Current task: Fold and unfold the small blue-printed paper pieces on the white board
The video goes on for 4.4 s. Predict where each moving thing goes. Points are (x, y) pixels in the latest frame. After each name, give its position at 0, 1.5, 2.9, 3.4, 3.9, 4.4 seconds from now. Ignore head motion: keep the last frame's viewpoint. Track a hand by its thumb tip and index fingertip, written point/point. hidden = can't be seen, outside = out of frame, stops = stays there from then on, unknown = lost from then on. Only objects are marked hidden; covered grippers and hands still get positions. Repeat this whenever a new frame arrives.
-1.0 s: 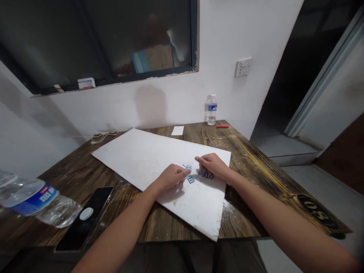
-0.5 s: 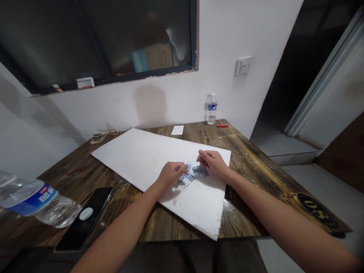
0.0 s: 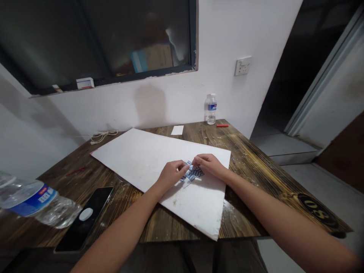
left hand: (189, 166)/(186, 172) (184, 167)/(188, 165) (191, 172)/(194, 172) (190, 175)/(197, 173) (190, 174)/(194, 171) (189, 172)/(190, 168)
right hand: (193, 158)/(193, 166) (193, 166)/(189, 162) (203, 157)/(186, 159) (204, 159)/(182, 161) (201, 157)/(185, 157) (193, 160)/(192, 162)

